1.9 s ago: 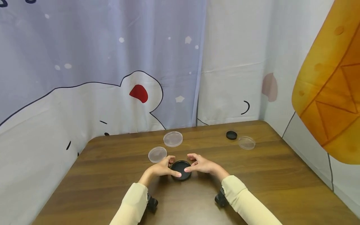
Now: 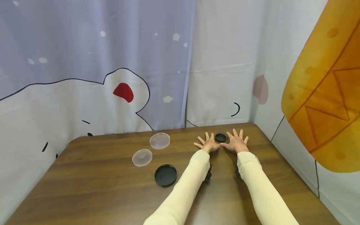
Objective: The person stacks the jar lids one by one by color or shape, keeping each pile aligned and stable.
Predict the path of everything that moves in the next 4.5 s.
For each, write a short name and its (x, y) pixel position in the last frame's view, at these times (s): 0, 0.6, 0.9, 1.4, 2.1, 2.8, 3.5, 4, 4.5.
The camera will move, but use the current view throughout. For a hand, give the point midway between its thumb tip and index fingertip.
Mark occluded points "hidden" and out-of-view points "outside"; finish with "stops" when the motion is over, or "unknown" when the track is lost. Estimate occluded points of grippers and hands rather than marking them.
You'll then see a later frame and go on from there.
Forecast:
small black jar lid: (220, 137) (217, 137) (215, 134) (211, 132) (206, 128) (194, 130) (184, 129) (172, 144) (166, 158)
left hand: (215, 138) (212, 139) (211, 136) (206, 134) (199, 128) (189, 132) (179, 131) (167, 146) (160, 159)
right hand: (222, 137) (216, 137) (214, 135) (212, 132) (206, 128) (195, 130) (185, 130) (173, 144) (167, 158)

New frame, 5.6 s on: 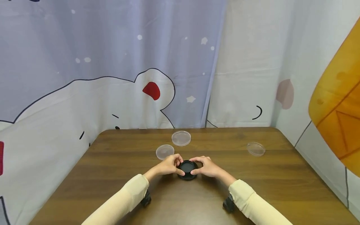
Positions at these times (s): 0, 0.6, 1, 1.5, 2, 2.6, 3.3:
left hand: (181, 168) (182, 169) (181, 169) (182, 168) (182, 167) (178, 144) (166, 125)
right hand: (188, 165) (189, 168) (189, 168) (189, 168) (187, 165) (192, 140) (190, 132)

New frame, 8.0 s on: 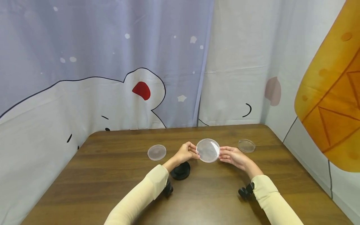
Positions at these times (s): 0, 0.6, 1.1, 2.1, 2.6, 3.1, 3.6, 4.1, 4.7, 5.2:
large clear jar lid: (208, 151) (208, 155) (208, 156) stops
left hand: (196, 152) (196, 156) (196, 157) (196, 158) (196, 158) (191, 150) (178, 142) (163, 141) (151, 143) (150, 146)
right hand: (217, 150) (217, 156) (217, 156) (217, 156) (217, 156) (219, 151) (213, 139) (196, 135) (181, 138) (166, 144)

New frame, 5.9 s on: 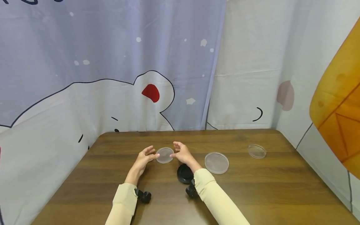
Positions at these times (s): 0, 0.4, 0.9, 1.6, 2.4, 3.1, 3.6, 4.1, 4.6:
medium clear jar lid: (165, 155) (164, 155) (165, 157) (165, 158) (169, 139) (190, 131) (207, 136) (215, 145) (216, 152)
left hand: (155, 150) (156, 155) (158, 156) (159, 158) (161, 140) (183, 130) (200, 136) (206, 142) (209, 151)
right hand: (170, 148) (170, 152) (170, 155) (169, 157) (173, 138) (196, 130) (212, 136) (219, 144) (220, 152)

